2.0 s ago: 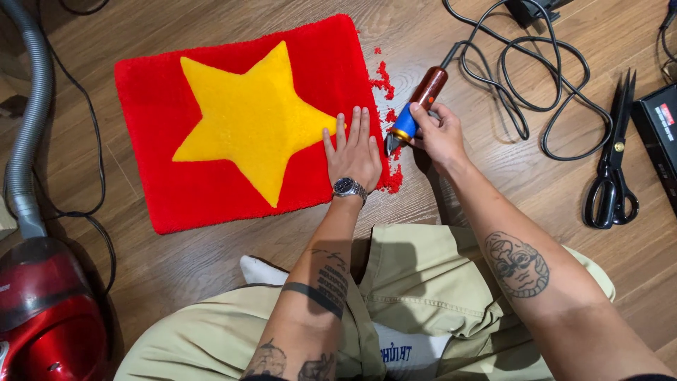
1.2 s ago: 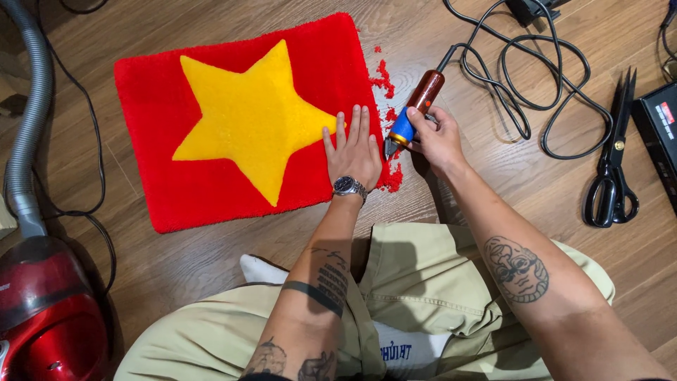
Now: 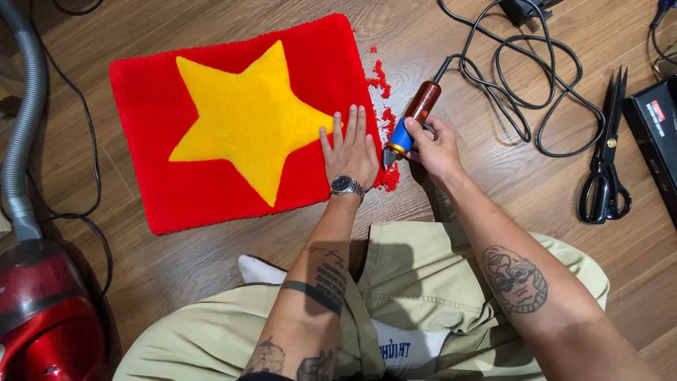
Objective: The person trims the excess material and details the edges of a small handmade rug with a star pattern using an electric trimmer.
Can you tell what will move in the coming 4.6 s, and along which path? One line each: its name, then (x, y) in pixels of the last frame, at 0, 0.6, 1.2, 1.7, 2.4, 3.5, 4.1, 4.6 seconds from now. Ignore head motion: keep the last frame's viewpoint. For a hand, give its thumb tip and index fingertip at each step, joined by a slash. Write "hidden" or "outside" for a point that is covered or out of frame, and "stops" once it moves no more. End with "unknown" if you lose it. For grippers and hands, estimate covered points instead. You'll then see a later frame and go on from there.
electric trimmer with red and blue body: (411, 123) (413, 120) (432, 116) (443, 104) (441, 100) (392, 2) (385, 3) (385, 9)
left hand: (369, 138)/(360, 107) (369, 137)/(360, 106) (370, 137)/(360, 107) (369, 114)/(357, 80) (361, 123)/(351, 88) (356, 101)/(348, 69) stops
right hand: (410, 119)/(411, 120) (410, 118)/(412, 118) (432, 113)/(430, 116) (452, 95)/(445, 103) (452, 87)/(443, 94) outside outside (377, 10)/(381, 9)

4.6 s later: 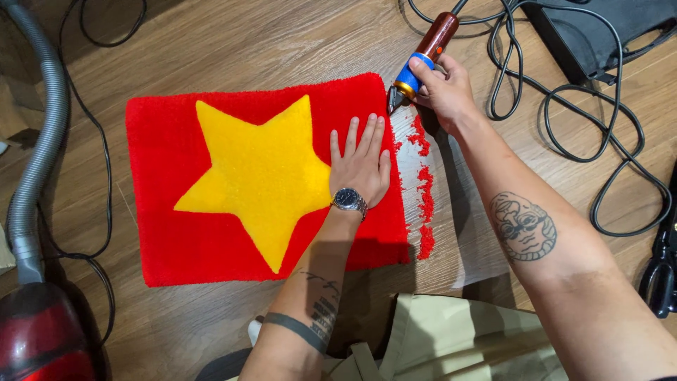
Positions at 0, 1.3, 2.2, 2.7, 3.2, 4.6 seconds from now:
electric trimmer with red and blue body: (423, 60) (425, 61) (425, 69) (425, 80) (425, 76) (426, 96)
right hand: (415, 62)/(418, 59) (419, 59)/(421, 58) (417, 70)/(422, 68) (418, 80)/(422, 76) (418, 75)/(423, 73) (419, 96)/(423, 94)

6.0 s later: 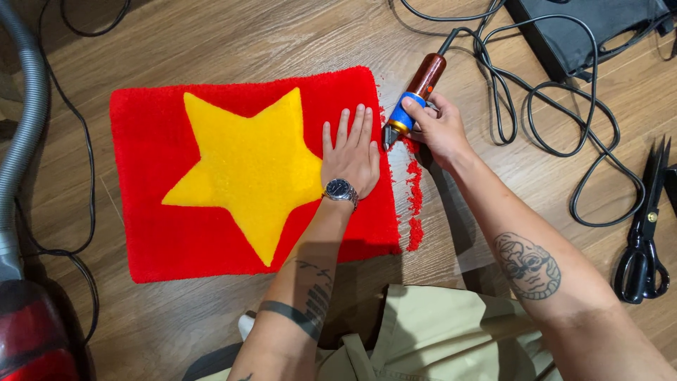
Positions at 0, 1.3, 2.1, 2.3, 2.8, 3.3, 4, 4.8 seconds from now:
electric trimmer with red and blue body: (415, 99) (418, 109) (421, 113) (420, 116) (426, 102) (425, 101) (417, 98) (418, 104)
right hand: (408, 100)/(410, 97) (413, 108)/(414, 105) (413, 113)/(417, 109) (412, 117)/(415, 114) (418, 101)/(422, 98) (416, 102)/(418, 96) (412, 101)/(413, 88) (414, 109)/(414, 96)

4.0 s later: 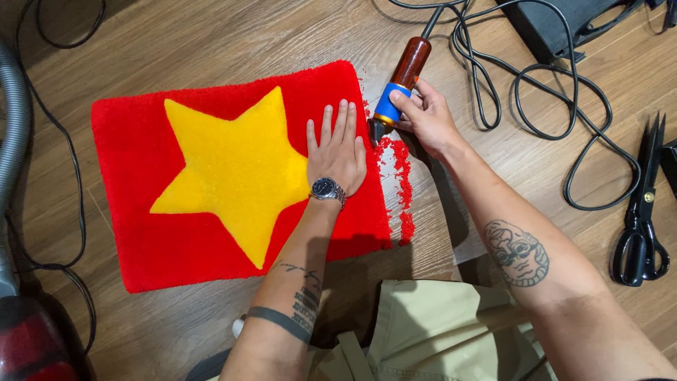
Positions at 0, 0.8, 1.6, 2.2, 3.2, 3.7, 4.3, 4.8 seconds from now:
electric trimmer with red and blue body: (400, 90) (401, 96) (407, 89) (421, 100) (423, 125) (422, 128) (423, 128) (430, 123)
right hand: (394, 93)/(395, 80) (397, 101)/(397, 88) (402, 95)/(402, 84) (416, 107)/(421, 91) (422, 134)/(428, 112) (418, 137)/(426, 117) (420, 137)/(427, 117) (425, 135)/(435, 109)

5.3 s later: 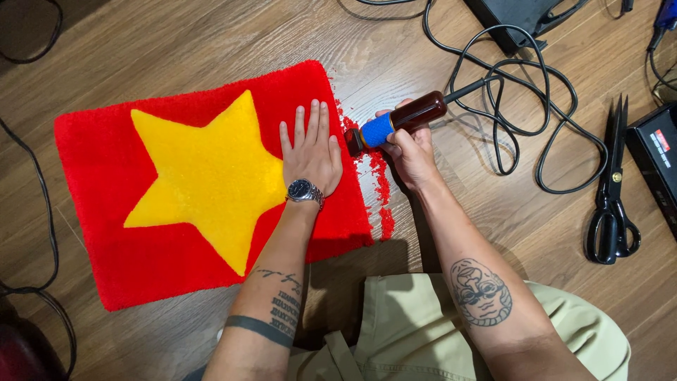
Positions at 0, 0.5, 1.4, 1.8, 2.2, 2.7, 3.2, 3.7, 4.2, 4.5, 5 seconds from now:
electric trimmer with red and blue body: (395, 124) (393, 124) (396, 122) (408, 111) (433, 107) (438, 122) (461, 166) (422, 110) (382, 79) (375, 71) (370, 74)
left hand: (334, 139)/(321, 104) (334, 140)/(321, 105) (334, 139)/(321, 104) (332, 137)/(321, 103) (321, 141)/(306, 105) (347, 197)/(327, 159) (343, 189)/(328, 156) (370, 200)/(350, 159) (351, 190)/(336, 155) stops
right hand: (392, 136)/(398, 111) (391, 136)/(397, 111) (392, 136)/(400, 110) (407, 125)/(415, 102) (431, 104)/(439, 99) (448, 107)/(443, 111) (472, 156)/(461, 155) (414, 103)/(421, 99) (369, 80)/(384, 70) (361, 74)/(380, 62) (356, 77)/(375, 65)

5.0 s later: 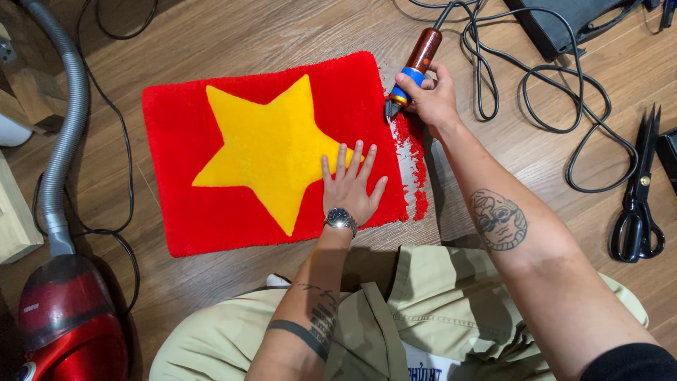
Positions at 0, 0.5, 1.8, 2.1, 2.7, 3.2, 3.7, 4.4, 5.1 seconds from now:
electric trimmer with red and blue body: (414, 74) (414, 89) (418, 93) (419, 97) (421, 110) (422, 99) (422, 113) (425, 103) (426, 120)
right hand: (400, 76)/(419, 66) (402, 90)/(419, 79) (405, 95)/(424, 84) (406, 99)/(424, 87) (411, 110)/(427, 97) (409, 101)/(427, 90) (410, 115)/(429, 102) (413, 104)/(432, 95) (414, 122)/(433, 111)

